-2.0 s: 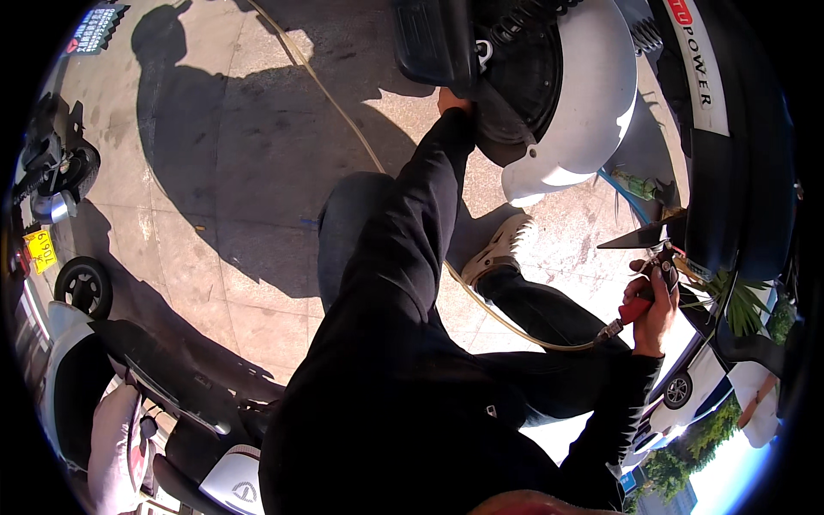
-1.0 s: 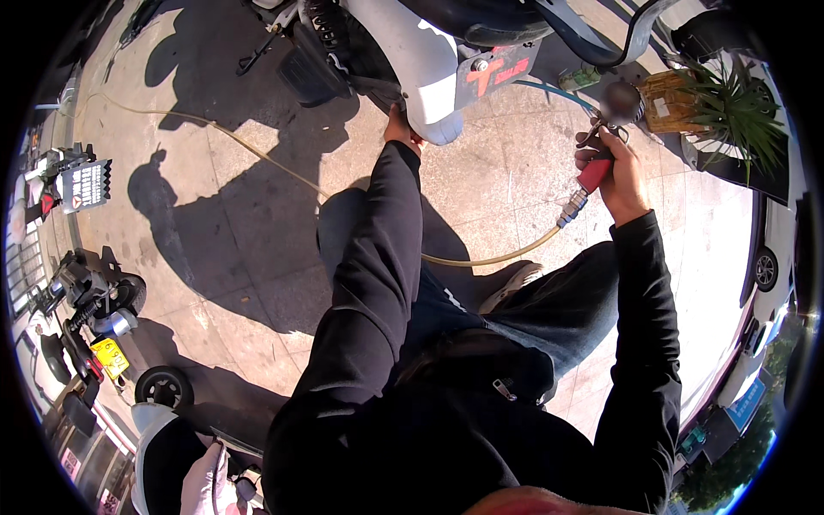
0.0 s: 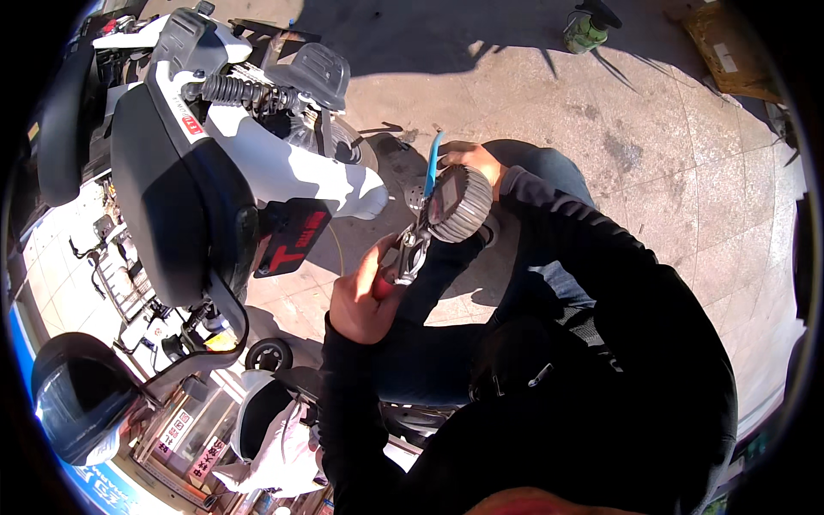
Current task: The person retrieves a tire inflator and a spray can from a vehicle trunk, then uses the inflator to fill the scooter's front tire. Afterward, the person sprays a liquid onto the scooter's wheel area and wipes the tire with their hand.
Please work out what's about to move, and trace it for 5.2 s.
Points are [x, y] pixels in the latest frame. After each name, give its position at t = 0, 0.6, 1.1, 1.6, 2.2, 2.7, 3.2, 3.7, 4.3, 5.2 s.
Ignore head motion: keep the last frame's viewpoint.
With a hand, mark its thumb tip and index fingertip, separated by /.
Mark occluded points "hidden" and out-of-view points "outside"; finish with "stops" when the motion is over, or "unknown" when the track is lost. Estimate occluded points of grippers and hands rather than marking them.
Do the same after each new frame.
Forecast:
tire inflator with gauge and hose: [418, 238] [444, 241] [453, 263] [459, 264] [464, 277] [459, 279] [447, 278] [448, 278] stops
black scooter wheel: [328, 142] [305, 153] [306, 144] [305, 142] stops
left hand: [399, 282]/[388, 237] [420, 256]/[398, 204] [417, 283]/[404, 221] [419, 294]/[409, 224] [426, 303]/[425, 246] [419, 307]/[419, 249] [414, 301]/[412, 251] [424, 298]/[427, 260] [424, 296]/[422, 270] [428, 285]/[429, 254]
right hand: [441, 162]/[429, 159] [358, 136]/[369, 137] [360, 146]/[364, 153] [365, 135]/[368, 139] [386, 122]/[380, 135] [365, 155]/[355, 153] [355, 153]/[348, 153] [349, 148]/[348, 150] stops

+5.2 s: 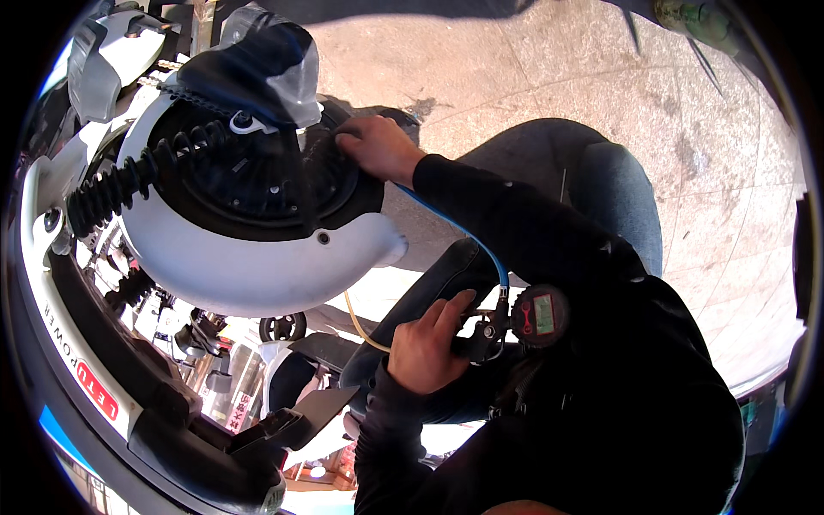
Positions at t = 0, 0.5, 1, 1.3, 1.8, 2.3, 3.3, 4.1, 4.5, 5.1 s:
tire inflator with gauge and hose: [491, 333] [492, 330] [494, 330] [503, 327] [500, 310] [511, 258] [560, 316] [548, 346] [548, 346] [539, 350]
black scooter wheel: [264, 170] [264, 170] [264, 170] [264, 170] [264, 170] [312, 102] [394, 21] [408, 33] [401, 42] [401, 45]
left hand: [466, 342]/[467, 310] [470, 343]/[468, 322] [474, 339]/[476, 301] [479, 341]/[482, 294] [485, 337]/[475, 299] [456, 297]/[444, 271] [355, 73]/[371, 80] [341, 66]/[358, 58] [333, 73]/[350, 59] [329, 80]/[347, 57]
right hand: [341, 138]/[339, 136] [340, 138]/[341, 140] [340, 135]/[345, 137] [341, 132]/[341, 129] [501, 139]/[494, 119] [475, 260]/[468, 226] [560, 314]/[551, 282] [542, 338]/[530, 322] [546, 336]/[533, 321] [536, 337]/[525, 330]

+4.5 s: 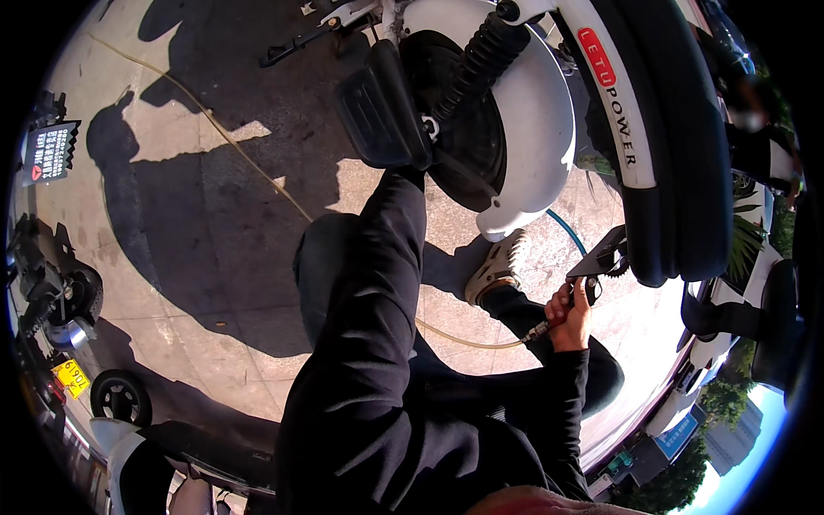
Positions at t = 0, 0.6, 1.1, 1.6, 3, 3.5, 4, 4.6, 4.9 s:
tire inflator with gauge and hose: [586, 286] [584, 287] [580, 279] [579, 273] [549, 266] [537, 284] [523, 303] [515, 311] [515, 310]
left hand: [404, 113]/[403, 113] [401, 114]/[406, 110] [409, 127]/[426, 119] [418, 135]/[447, 125] [532, 295]/[541, 252] [532, 305]/[534, 269] [518, 320]/[526, 281] [520, 323]/[525, 291] [520, 322]/[525, 290]
right hand: [585, 278]/[569, 281] [581, 279]/[569, 285] [581, 277]/[564, 274] [578, 272]/[563, 276] [557, 279]/[534, 267] [549, 199]/[526, 191] [462, 144]/[437, 152] [426, 162]/[407, 155] [428, 162]/[407, 154]

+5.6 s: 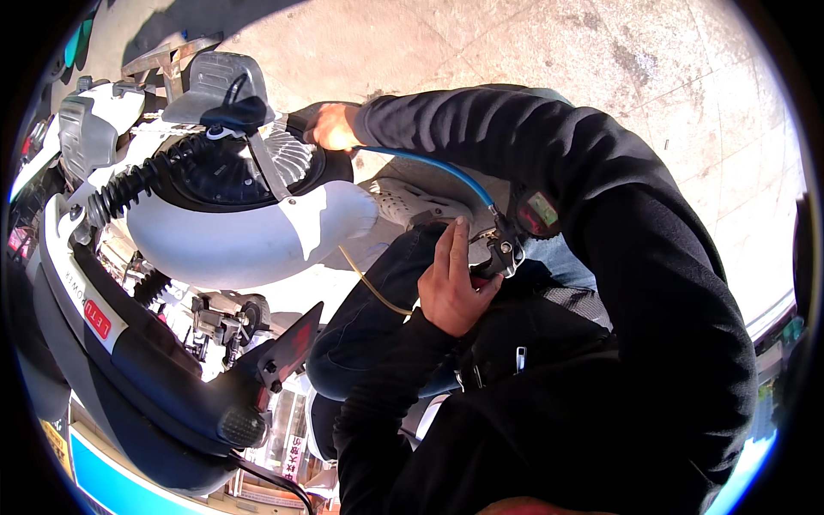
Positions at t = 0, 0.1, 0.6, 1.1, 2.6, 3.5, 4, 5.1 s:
tire inflator with gauge and hose: [502, 251] [505, 250] [508, 252] [511, 256] hidden [367, 222] stops
green spray bottle with black nozzle: hidden hidden hidden hidden [379, 155] [352, 143] [348, 142] [348, 134]
black scooter wheel: [251, 167] [251, 167] [251, 167] [251, 167] [251, 167] [259, 161] [272, 152] [259, 152]
left hand: [494, 275]/[461, 220] [495, 276]/[463, 219] [495, 276]/[468, 219] [495, 282]/[479, 225] [330, 278]/[323, 278] [327, 217]/[303, 205] [326, 184]/[302, 179] [333, 170]/[307, 161]
right hand: [329, 143]/[312, 143] [332, 141]/[315, 141] [329, 141]/[316, 141] [331, 147]/[327, 147] [379, 164]/[379, 145] [357, 153]/[357, 135] [347, 157]/[343, 136] [346, 144]/[347, 130]

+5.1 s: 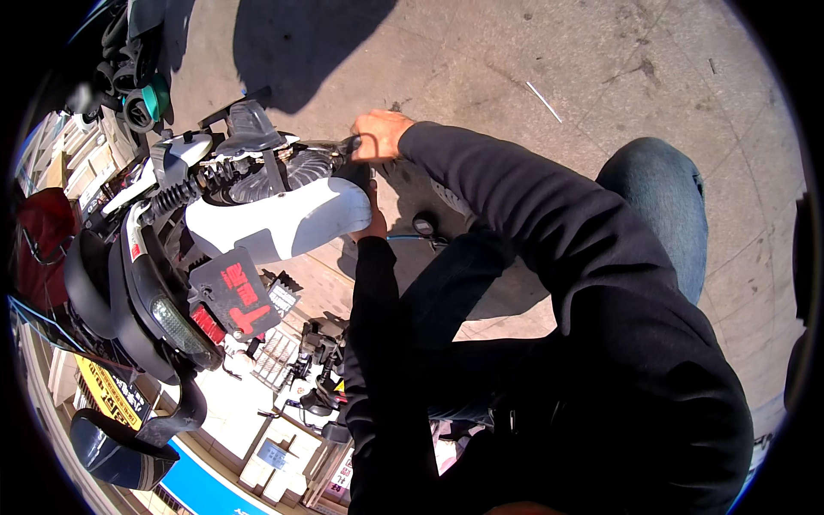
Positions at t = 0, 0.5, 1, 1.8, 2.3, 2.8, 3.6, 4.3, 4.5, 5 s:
green spray bottle with black nozzle: [362, 147] [402, 174] [413, 177] [426, 184] [434, 168] [438, 184] [430, 192] [419, 179] [419, 179] [428, 184]
black scooter wheel: [299, 174] [307, 167] [311, 165] [316, 161] [313, 169] [321, 168] [319, 170] [314, 166] stops
left hand: [371, 184]/[354, 181] [348, 208]/[353, 193] [302, 235]/[338, 195] [305, 210]/[328, 177] [292, 237]/[327, 201] [290, 247]/[325, 203] [297, 239]/[328, 199] [352, 199]/[335, 193] [345, 197]/[326, 193] [352, 188]/[333, 188]
right hand: [358, 155]/[365, 145] [403, 191]/[402, 171] [412, 194]/[416, 176] [417, 204]/[419, 186] [422, 187]/[423, 175] [432, 203]/[437, 192] [423, 208]/[427, 195] [414, 195]/[414, 178] [413, 194]/[414, 177] [422, 197]/[427, 184]

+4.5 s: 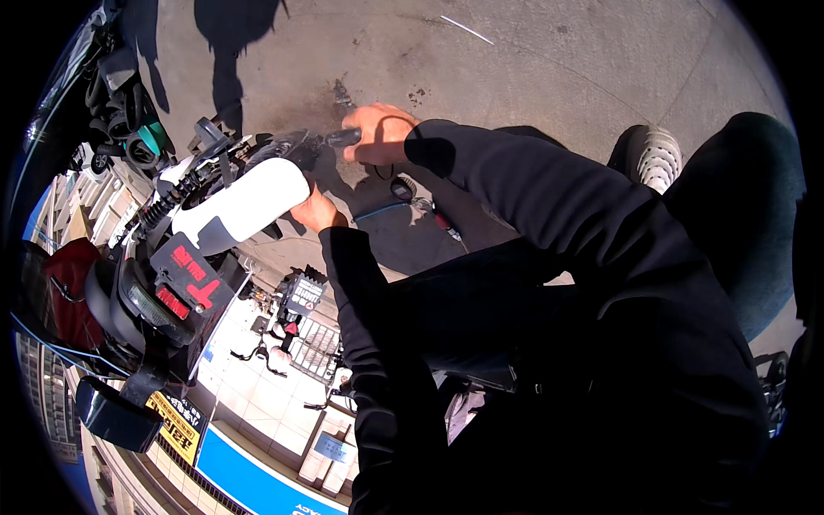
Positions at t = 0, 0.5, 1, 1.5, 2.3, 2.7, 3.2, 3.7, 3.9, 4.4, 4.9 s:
green spray bottle with black nozzle: [355, 139] [369, 142] [362, 133] [354, 136] [354, 154] [367, 140] [366, 140] [364, 152] [363, 141] [326, 125] [368, 141]
left hand: [307, 176]/[292, 176] [313, 165]/[300, 170] [310, 162]/[298, 167] [308, 167]/[297, 170] [300, 182]/[287, 185] [323, 165]/[311, 167] [304, 175]/[291, 179] [313, 158]/[304, 165] [298, 178]/[287, 184] [315, 160]/[301, 165] [305, 180]/[296, 176]
right hand: [349, 154]/[354, 139] [364, 155]/[371, 143] [359, 157]/[358, 139] [346, 155]/[355, 142] [352, 169]/[359, 162] [360, 160]/[364, 146] [360, 156]/[368, 144] [362, 164]/[368, 153] [360, 157]/[367, 145] [330, 140]/[335, 125] [364, 159]/[370, 151]

